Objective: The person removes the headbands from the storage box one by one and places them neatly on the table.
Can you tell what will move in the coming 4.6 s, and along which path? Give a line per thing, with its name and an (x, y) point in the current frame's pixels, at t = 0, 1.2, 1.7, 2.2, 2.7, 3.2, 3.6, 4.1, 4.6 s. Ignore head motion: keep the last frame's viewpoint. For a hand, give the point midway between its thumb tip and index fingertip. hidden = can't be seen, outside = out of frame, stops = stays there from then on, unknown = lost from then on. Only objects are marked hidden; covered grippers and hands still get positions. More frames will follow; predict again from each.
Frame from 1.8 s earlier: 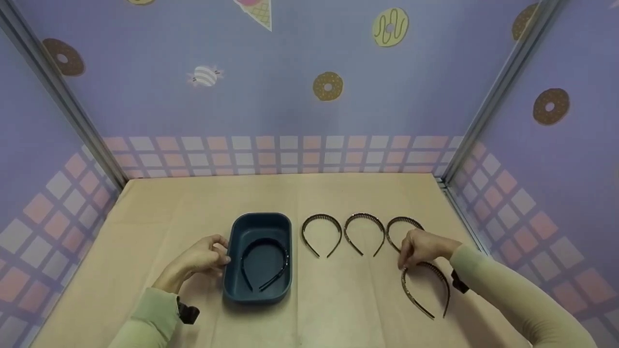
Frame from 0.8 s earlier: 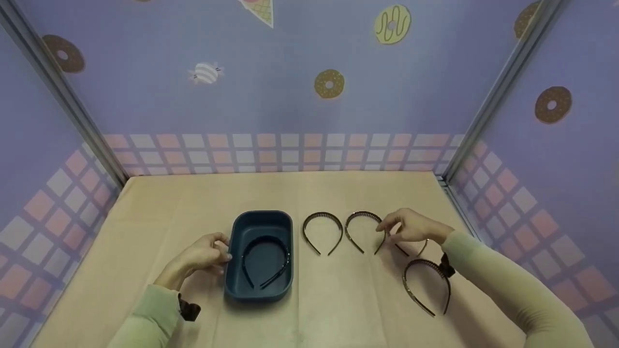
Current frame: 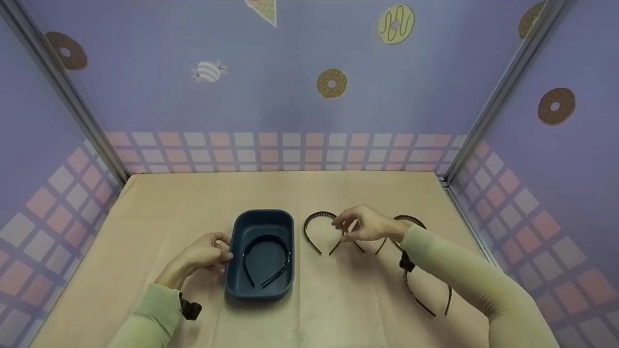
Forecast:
dark toothed headband: (267, 260) (267, 260) (267, 260) (267, 260) (266, 261) (265, 260) (264, 255) (267, 241) (288, 235)
right hand: (333, 229) (266, 226) (260, 223) (259, 231) (261, 232) (254, 231) (254, 227) (261, 213) (277, 205)

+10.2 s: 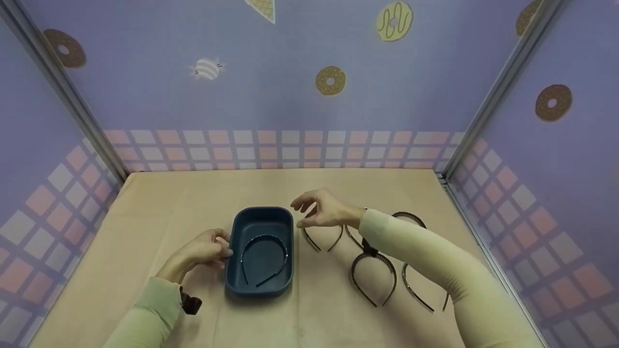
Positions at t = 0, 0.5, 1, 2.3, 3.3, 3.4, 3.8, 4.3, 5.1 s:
dark toothed headband with rhinestones: (264, 260) (264, 260) (264, 260) (264, 261) (266, 264) (266, 264) (267, 263) (263, 258) (280, 241)
right hand: (291, 213) (275, 214) (264, 220) (247, 239) (247, 245) (247, 244) (245, 241) (244, 233) (257, 220)

